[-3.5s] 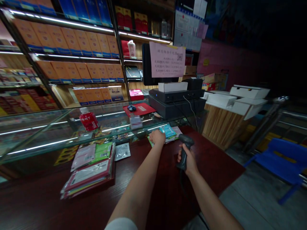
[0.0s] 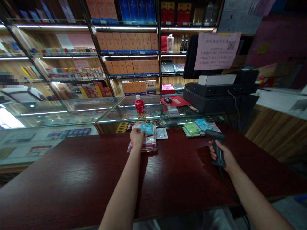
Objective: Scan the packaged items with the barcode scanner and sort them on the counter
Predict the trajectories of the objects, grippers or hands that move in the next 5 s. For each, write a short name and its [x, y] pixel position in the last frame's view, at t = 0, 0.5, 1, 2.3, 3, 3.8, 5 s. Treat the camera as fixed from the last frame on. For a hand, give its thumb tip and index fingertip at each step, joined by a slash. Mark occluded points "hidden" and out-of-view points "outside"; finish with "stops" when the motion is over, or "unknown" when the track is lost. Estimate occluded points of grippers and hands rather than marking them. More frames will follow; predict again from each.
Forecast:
black handheld barcode scanner: [217, 147] [217, 147] [218, 144] [221, 142] [214, 145] [215, 145] [216, 147]
green sachet: [192, 128] [192, 128] [192, 128] [191, 126] [178, 127] [178, 127] [136, 129]
left hand: [145, 130]/[143, 130] [150, 134]/[148, 130] [157, 130]/[157, 126] [192, 128]/[187, 131] [179, 132]/[177, 133] [179, 133]/[177, 133] [131, 130]/[131, 130]
right hand: [214, 141]/[210, 143] [214, 141]/[209, 142] [216, 138]/[212, 140] [219, 135]/[214, 137] [212, 141]/[207, 142] stops

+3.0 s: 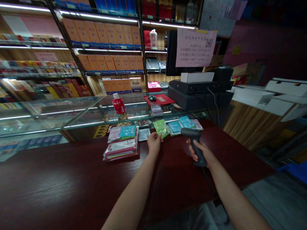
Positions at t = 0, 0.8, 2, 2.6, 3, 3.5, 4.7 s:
green sachet: [161, 128] [161, 129] [113, 135] [117, 134] stops
teal sachet: [175, 127] [175, 127] [175, 127] [175, 127] [175, 127] [175, 127] [168, 130]
left hand: [162, 134]/[161, 135] [162, 134]/[160, 135] [107, 137]/[108, 136] [116, 140]/[110, 139] [122, 132]/[121, 129] [170, 131]/[170, 130] [165, 134]/[160, 136]
right hand: [193, 141]/[189, 143] [193, 140]/[189, 142] [195, 142]/[191, 143] [194, 141]/[191, 143] [194, 140]/[191, 142] [197, 137]/[194, 139] [195, 137]/[191, 139]

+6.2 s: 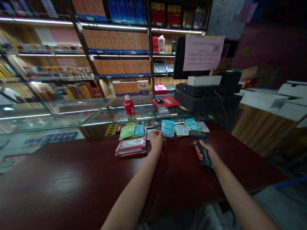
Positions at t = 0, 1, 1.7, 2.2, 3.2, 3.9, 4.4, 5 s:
teal sachet: [168, 128] [137, 130] stops
silver-white sachet: [181, 129] [181, 129] [181, 129] [181, 129] [174, 128] [171, 135] [171, 135] [152, 124]
left hand: [163, 131]/[161, 133] [135, 133]/[132, 132] [138, 133]/[138, 128] [175, 134]/[175, 132] [172, 132]/[172, 133] [164, 132]/[165, 134] [163, 133]/[164, 134] [147, 126]/[145, 126]
right hand: [199, 141]/[195, 143] [198, 143]/[194, 145] [198, 142]/[195, 144] [204, 137]/[201, 140] [204, 136]/[200, 139] [195, 147]/[191, 149] [197, 144]/[193, 147] [200, 142]/[196, 144]

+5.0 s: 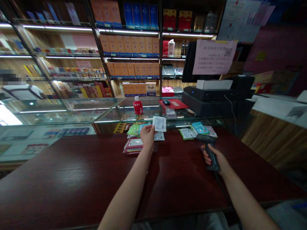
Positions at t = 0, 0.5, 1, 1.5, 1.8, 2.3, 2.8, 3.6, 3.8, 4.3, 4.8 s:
black handheld barcode scanner: [210, 151] [208, 152] [209, 150] [215, 147] [214, 146] [214, 145] [214, 146] [205, 152] [205, 153] [205, 154] [208, 151]
silver-white sachet: [159, 124] [133, 130] stops
silver-white sachet: [187, 133] [187, 133] [187, 133] [187, 133] [187, 133] [187, 131] [176, 133] stops
left hand: [155, 125]/[153, 126] [128, 130]/[126, 130] [129, 131]/[127, 131] [161, 125]/[161, 123] [182, 134]/[183, 134] [183, 135]/[182, 135] [174, 135]/[173, 134] [172, 137]/[171, 132] [171, 137]/[172, 132] [170, 136]/[171, 132] [174, 137]/[173, 133]
right hand: [207, 145]/[203, 147] [206, 146]/[202, 148] [206, 145]/[202, 148] [213, 141]/[209, 143] [213, 140]/[209, 142] [212, 139]/[208, 141] [212, 140]/[207, 142] [202, 149]/[197, 149] [202, 151]/[198, 151] [202, 151]/[198, 152] [205, 145]/[202, 147]

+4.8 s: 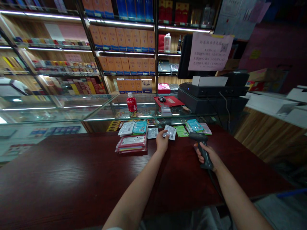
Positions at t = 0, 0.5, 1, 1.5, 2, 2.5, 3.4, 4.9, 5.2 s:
silver-white sachet: [170, 132] [139, 126] stops
green sachet: [181, 131] [181, 131] [181, 131] [181, 131] [181, 131] [182, 130] [169, 130] [132, 121] [125, 129]
left hand: [168, 135]/[168, 131] [144, 130]/[138, 124] [140, 130]/[136, 127] [148, 129]/[145, 124] [181, 134]/[176, 133] [180, 133]/[176, 134] [165, 133]/[164, 135] [126, 125]/[125, 127] [116, 130]/[117, 132]

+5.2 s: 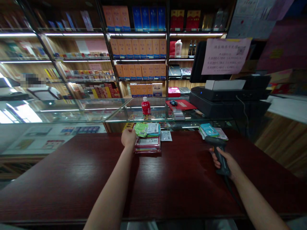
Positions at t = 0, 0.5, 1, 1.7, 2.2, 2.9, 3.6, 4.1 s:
black handheld barcode scanner: [219, 154] [219, 154] [221, 152] [232, 148] [232, 147] [218, 153] stops
teal sachet: [209, 130] [209, 130] [209, 130] [209, 130] [207, 126] [186, 132] [186, 132] [183, 133]
left hand: [134, 130]/[134, 132] [136, 130]/[136, 130] [149, 125]/[148, 122] [204, 129]/[204, 130] [204, 129]/[204, 130] [183, 136]/[181, 133] [182, 136]/[181, 134] [180, 137]/[180, 134]
right hand: [216, 148]/[211, 150] [216, 148]/[211, 150] [218, 146]/[213, 149] [231, 140]/[228, 144] [231, 140]/[227, 143] [215, 147]/[210, 149] [215, 148]/[211, 149] [216, 145]/[212, 148]

